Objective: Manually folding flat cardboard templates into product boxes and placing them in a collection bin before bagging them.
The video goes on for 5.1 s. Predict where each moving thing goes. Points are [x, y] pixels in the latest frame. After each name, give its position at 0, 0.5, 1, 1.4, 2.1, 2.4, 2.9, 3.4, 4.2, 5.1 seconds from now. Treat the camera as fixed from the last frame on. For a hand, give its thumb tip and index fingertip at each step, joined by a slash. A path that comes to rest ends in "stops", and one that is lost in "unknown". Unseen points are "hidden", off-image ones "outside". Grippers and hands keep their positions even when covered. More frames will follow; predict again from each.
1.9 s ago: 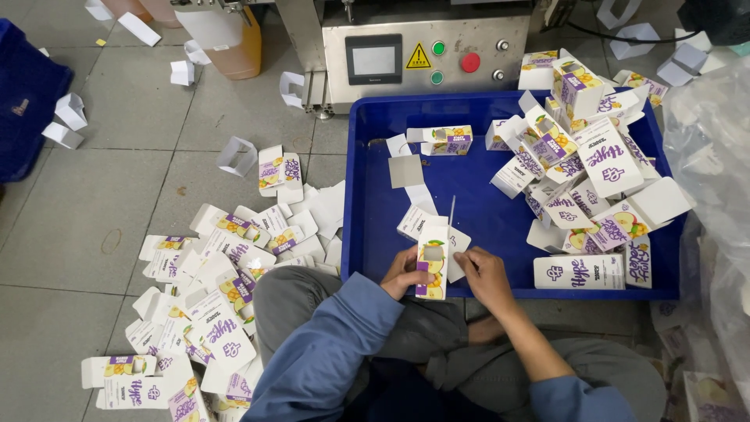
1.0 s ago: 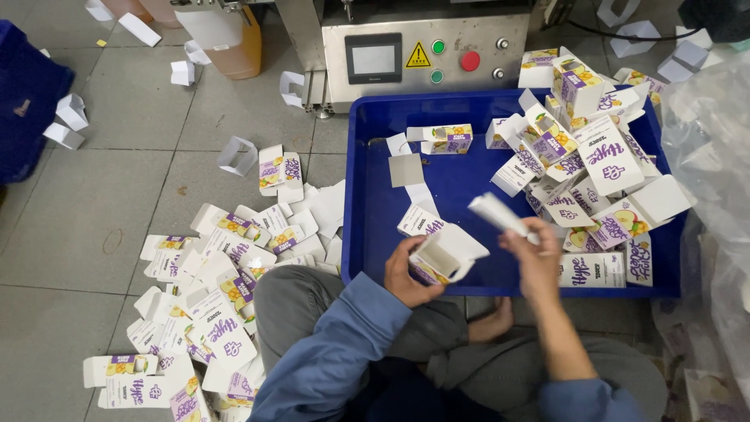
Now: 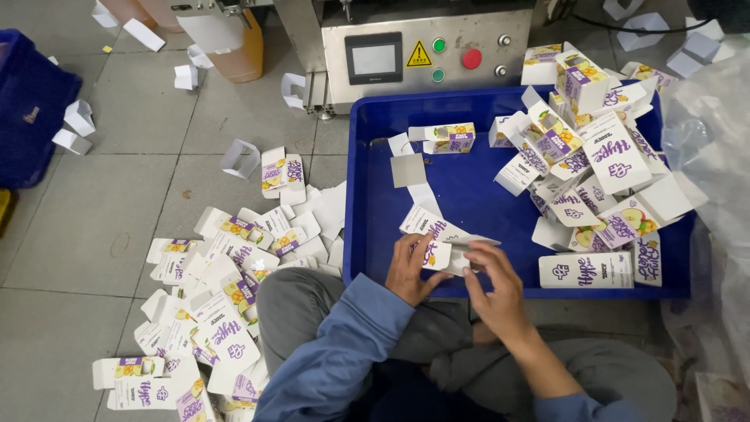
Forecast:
white and purple Hype carton with yellow fruit print: [445, 254] [446, 264] [441, 262] [445, 261] [438, 251] [436, 251] [391, 227] [386, 202] [393, 208] [390, 212]
folded white cardboard insert: [461, 260] hidden hidden hidden [438, 255] [436, 253] hidden hidden hidden hidden
white and purple Hype carton with fruit print: [428, 226] [428, 226] [428, 226] [428, 226] [428, 226] [428, 226] [428, 226] [438, 241] [448, 220] [452, 251]
left hand: [449, 273]/[432, 234] [434, 261]/[426, 253] [439, 260]/[425, 252] [444, 264]/[427, 253] [438, 267]/[422, 224] [434, 266]/[425, 231] [418, 246]/[398, 226] [392, 227]/[374, 203] [398, 234]/[380, 216] [326, 202]/[312, 186]
right hand: [464, 268]/[462, 254] [458, 271]/[459, 277] [458, 268]/[456, 276] [449, 274]/[451, 288] [447, 276]/[433, 243] [449, 278]/[429, 261] [488, 258]/[478, 255] [459, 254]/[467, 259] [462, 237]/[454, 241] [474, 234]/[474, 227]

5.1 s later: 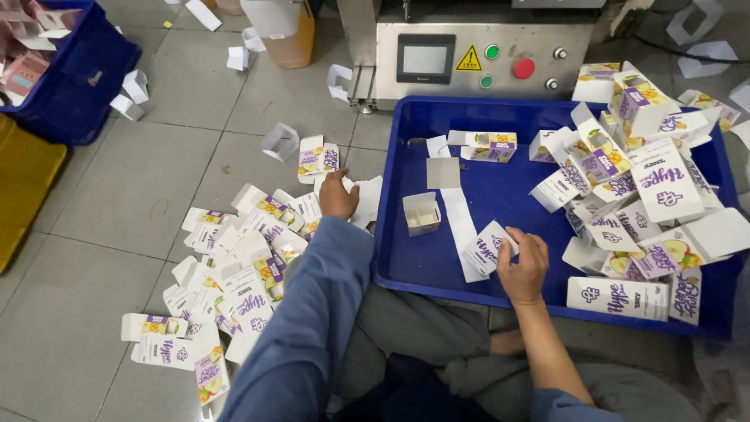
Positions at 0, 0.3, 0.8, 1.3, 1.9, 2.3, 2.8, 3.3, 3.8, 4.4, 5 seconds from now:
white and purple Hype carton with fruit print: [490, 247] [488, 246] [491, 246] [483, 247] [472, 262] [472, 262] [472, 262] [472, 262] [472, 262] [485, 233] [485, 221]
white cardboard insert: hidden hidden [365, 197] [454, 202] [488, 235] [486, 236] [479, 232] [483, 233] [493, 232] [551, 217] [555, 225]
left hand: [358, 190]/[347, 173] [369, 198]/[354, 177] [368, 202]/[359, 187] [433, 215]/[450, 209] [469, 235]/[467, 228] [469, 229]/[466, 223] [472, 233]/[469, 227] [477, 239]/[475, 233] [462, 222]/[464, 232] [474, 256]/[475, 218] [480, 245]/[474, 202]
right hand: [506, 238]/[507, 231] [505, 237]/[506, 230] [505, 237]/[505, 228] [513, 239]/[522, 226] [505, 230]/[503, 227] [496, 237]/[495, 235] [486, 239]/[494, 230] [484, 243]/[489, 232] [505, 236]/[504, 224] [544, 231]/[563, 223] [582, 230]/[573, 218]

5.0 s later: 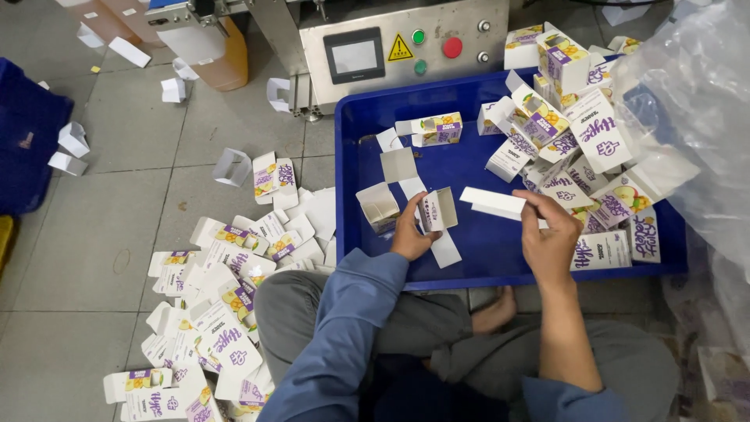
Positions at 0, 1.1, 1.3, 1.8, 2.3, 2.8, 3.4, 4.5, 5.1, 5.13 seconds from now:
white and purple Hype carton with yellow fruit print: [379, 207] [379, 207] [379, 207] [379, 207] [379, 207] [379, 207] [388, 214] [405, 227] [411, 238] [410, 238]
white and purple Hype carton with fruit print: [437, 211] [449, 227] [450, 228] [449, 232] [447, 222] [457, 221] [423, 234] [417, 237] stops
white cardboard insert: [497, 204] [456, 221] [457, 222] [453, 222] [450, 221] [460, 222] [424, 234] hidden hidden hidden
left hand: [441, 234]/[427, 194] [447, 254]/[448, 207] [448, 256]/[450, 208] [445, 252]/[448, 208] [446, 247]/[439, 205] [418, 245]/[422, 214] [375, 214]/[374, 210] [396, 234]/[396, 224] [406, 238]/[405, 232] [405, 235]/[405, 231]
right hand: [524, 204]/[511, 194] [463, 232]/[448, 239] [461, 235]/[451, 242] [461, 237]/[451, 241] [470, 234]/[459, 205] [447, 240]/[472, 208] [420, 256]/[432, 216] [414, 262]/[426, 213] [411, 259]/[423, 224] [411, 258]/[423, 224]

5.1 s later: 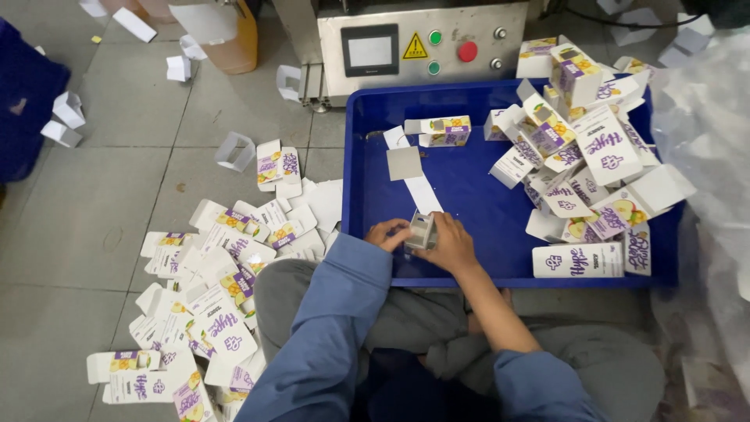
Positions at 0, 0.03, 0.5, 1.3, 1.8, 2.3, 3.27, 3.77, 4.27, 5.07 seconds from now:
white and purple Hype carton with yellow fruit print: [417, 232] [417, 232] [512, 333] outside outside outside hidden hidden hidden hidden
white and purple Hype carton with fruit print: [425, 233] [424, 233] [514, 334] outside outside outside hidden hidden hidden hidden
left hand: [413, 231]/[411, 225] [413, 228]/[412, 225] [404, 209]/[402, 208] [419, 224]/[411, 222] [414, 227]/[407, 224] [411, 224]/[405, 225] [414, 226]/[407, 222] [410, 231]/[411, 225] [442, 314]/[481, 319] [292, 229]/[276, 209]
right hand: [417, 252]/[430, 218] [417, 251]/[431, 218] [526, 350]/[581, 287] outside outside outside outside unknown

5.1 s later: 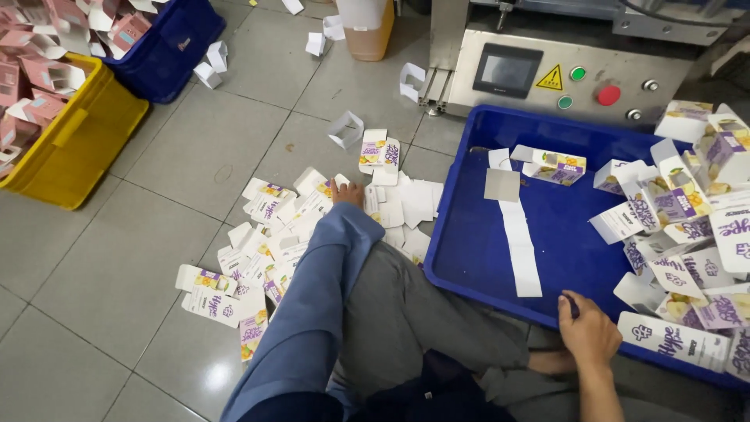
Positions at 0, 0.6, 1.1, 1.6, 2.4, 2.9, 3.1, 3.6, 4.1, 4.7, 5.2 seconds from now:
white and purple Hype carton with apple print: [369, 202] [428, 172] [536, 264] [545, 271] [539, 296] [547, 289] [545, 291] [542, 300] [543, 302] [539, 302] [535, 303]
left hand: [368, 210]/[359, 187] [416, 185]/[403, 173] [548, 247]/[528, 237] [538, 270]/[533, 252] [546, 272]/[545, 265] [543, 284]/[544, 251] [543, 288]/[543, 255] [547, 292]/[544, 247] [548, 297]/[551, 257] [547, 291]/[550, 257] [541, 291]/[547, 260]
right hand: [564, 301]/[569, 296] [554, 304]/[558, 292] [520, 274]/[557, 248] [551, 273]/[576, 249] [563, 269]/[558, 284] [576, 269]/[574, 275] [575, 269]/[590, 270] [578, 268]/[574, 266] [584, 271]/[585, 263] [584, 278]/[579, 269] [560, 280]/[568, 261]

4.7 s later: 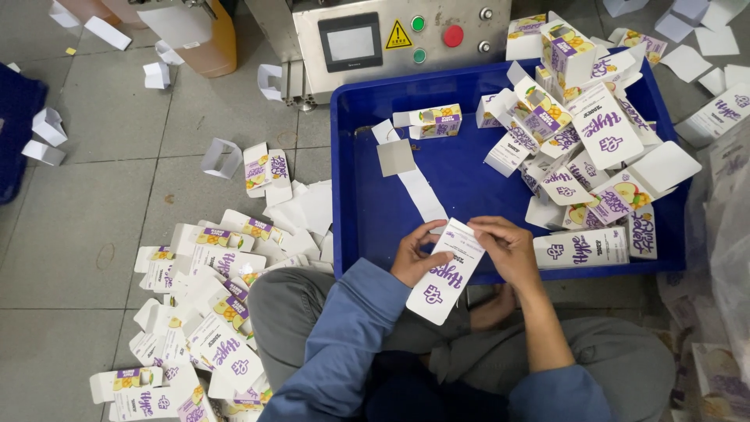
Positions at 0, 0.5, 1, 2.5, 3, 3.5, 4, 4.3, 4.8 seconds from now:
white and purple Hype carton with apple print: [446, 271] [445, 272] [446, 274] [443, 224] [434, 243] stops
flat purple and yellow printed carton: [267, 171] [267, 171] [267, 171] [267, 171] [267, 171] [267, 171] [264, 170] [252, 154] [413, 275]
left hand: [451, 257]/[444, 222] [449, 257]/[444, 224] [452, 256]/[445, 223] [411, 211]/[413, 223] [385, 224]/[368, 208] [270, 199]/[268, 194] [273, 182]/[258, 186] [260, 195]/[255, 186] [359, 246]/[385, 242]
right hand: [476, 233]/[468, 226] [455, 244]/[456, 223] [455, 241]/[456, 221] [438, 246]/[452, 227] [452, 224]/[481, 225] [447, 235]/[467, 207] [449, 237]/[470, 207] [450, 244]/[471, 207] [424, 272]/[424, 243]

